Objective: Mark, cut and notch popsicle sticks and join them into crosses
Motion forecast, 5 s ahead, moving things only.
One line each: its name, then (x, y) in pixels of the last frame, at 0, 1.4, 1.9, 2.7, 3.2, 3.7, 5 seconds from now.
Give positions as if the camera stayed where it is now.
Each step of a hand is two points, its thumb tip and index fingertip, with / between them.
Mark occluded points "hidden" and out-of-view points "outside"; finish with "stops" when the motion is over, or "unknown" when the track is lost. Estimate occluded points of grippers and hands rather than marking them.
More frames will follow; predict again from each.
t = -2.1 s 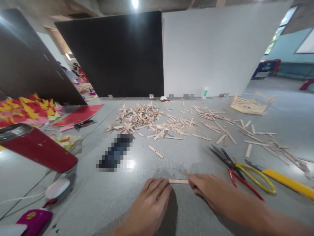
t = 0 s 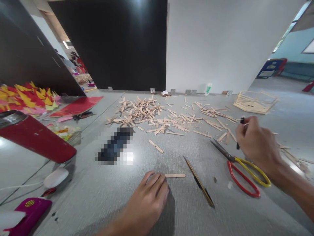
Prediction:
wooden popsicle stick: (173, 176) (176, 176) (177, 176) (180, 183) (180, 185) (180, 185) (186, 203)
black pen: (242, 125) hidden (206, 181) (216, 176) (204, 175) (206, 177) (222, 157)
left hand: (164, 188)/(170, 185) (168, 189)/(170, 187) (167, 188)/(172, 187) (175, 204)/(178, 197) (176, 208)/(180, 200) (173, 205)/(180, 199) (170, 204)/(180, 200)
right hand: (237, 127)/(237, 125) (192, 161)/(192, 167) (193, 166)/(197, 169) (185, 173)/(188, 180) (178, 180)/(189, 188) (182, 173)/(197, 185) (193, 151)/(197, 150)

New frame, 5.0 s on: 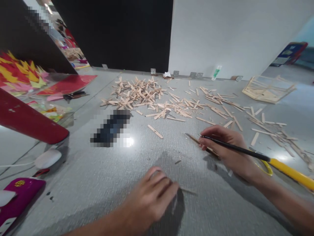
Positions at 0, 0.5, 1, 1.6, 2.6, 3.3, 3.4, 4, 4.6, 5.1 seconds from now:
wooden popsicle stick: (185, 190) (153, 139) (139, 131) (135, 128) (177, 181) (184, 177) (184, 173) stops
black pen: (235, 147) (215, 176) (162, 215) (149, 184) (194, 138) (228, 146) (222, 153) (213, 168) stops
slim yellow craft knife: (205, 147) (205, 147) (205, 147) (205, 147) (199, 135) (207, 118) stops
left hand: (169, 191)/(179, 186) (140, 144)/(146, 140) (124, 130)/(132, 126) (121, 128)/(125, 124) (164, 170)/(171, 174) (182, 200)/(181, 186) (182, 201)/(183, 187) (177, 196)/(181, 185) (178, 200)/(184, 186) (176, 196)/(180, 183)
right hand: (198, 139)/(201, 138) (214, 185)/(208, 181) (178, 214)/(172, 217) (165, 180)/(163, 184) (199, 141)/(198, 148) (213, 140)/(206, 153) (199, 152)/(197, 163) (181, 170)/(197, 178) (182, 165)/(195, 176) (182, 165)/(195, 177)

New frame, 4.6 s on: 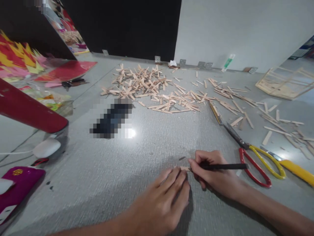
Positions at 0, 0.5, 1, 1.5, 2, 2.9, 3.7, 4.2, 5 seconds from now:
black pen: (219, 167) (221, 166) (222, 168) (257, 145) (221, 166) (220, 166) (220, 167) (221, 166) (223, 164)
right hand: (186, 162)/(199, 175) (186, 162)/(199, 175) (187, 162)/(201, 176) (213, 133)/(224, 151) (185, 163)/(201, 173) (186, 161)/(201, 173) (189, 160)/(205, 173) stops

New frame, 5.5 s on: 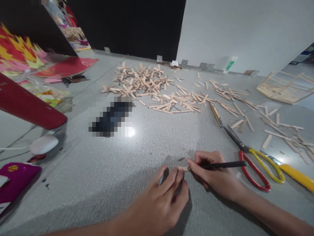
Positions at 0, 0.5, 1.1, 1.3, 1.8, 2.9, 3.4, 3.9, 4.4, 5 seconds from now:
wooden popsicle stick: (187, 168) (187, 168) (188, 169) (188, 169) (188, 169) (189, 169) (190, 169) (189, 169) (179, 166) (180, 168)
black pen: (219, 165) (220, 169) (220, 168) (221, 168) (222, 167) (222, 167) (223, 167) (223, 166) (228, 160) (225, 164)
left hand: (179, 196)/(184, 183) (178, 197)/(184, 184) (179, 197)/(184, 185) (178, 196)/(184, 183) (179, 197)/(184, 184) (177, 194)/(183, 184) (177, 196)/(184, 184) (177, 196)/(184, 184) (171, 189)/(184, 177) (177, 181)/(179, 180)
right hand: (186, 161)/(202, 175) (187, 162)/(203, 174) (189, 161)/(206, 173) (189, 160)/(206, 173) (191, 161)/(208, 172) (191, 161)/(205, 175) (191, 162)/(206, 176) (189, 163)/(206, 176) (191, 157)/(205, 170) (189, 161)/(201, 169)

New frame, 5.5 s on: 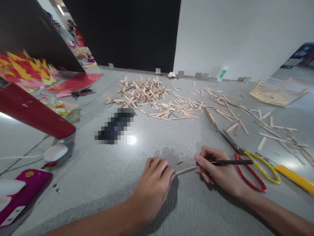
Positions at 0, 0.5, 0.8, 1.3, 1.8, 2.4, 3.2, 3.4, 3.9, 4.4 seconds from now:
wooden popsicle stick: (186, 170) (190, 178) (187, 176) (186, 176) (186, 176) (187, 176) (187, 177) (189, 177) (182, 180) (187, 183)
black pen: (225, 163) (224, 170) (217, 175) (217, 176) (217, 175) (217, 175) (217, 174) (219, 169) (220, 165) (216, 172)
left hand: (174, 172)/(173, 178) (182, 192)/(186, 181) (180, 191)/(186, 180) (181, 200)/(184, 188) (182, 201)/(183, 190) (175, 199)/(182, 188) (174, 197)/(181, 189) (174, 199)/(183, 187) (182, 190)/(179, 178) (197, 203)/(182, 166)
right hand: (190, 159)/(201, 169) (188, 164)/(198, 172) (186, 168)/(198, 183) (186, 170)/(200, 184) (185, 171)/(201, 183) (186, 171)/(200, 183) (186, 171)/(201, 184) (187, 165)/(202, 180) (187, 163)/(198, 170) (184, 167)/(199, 180)

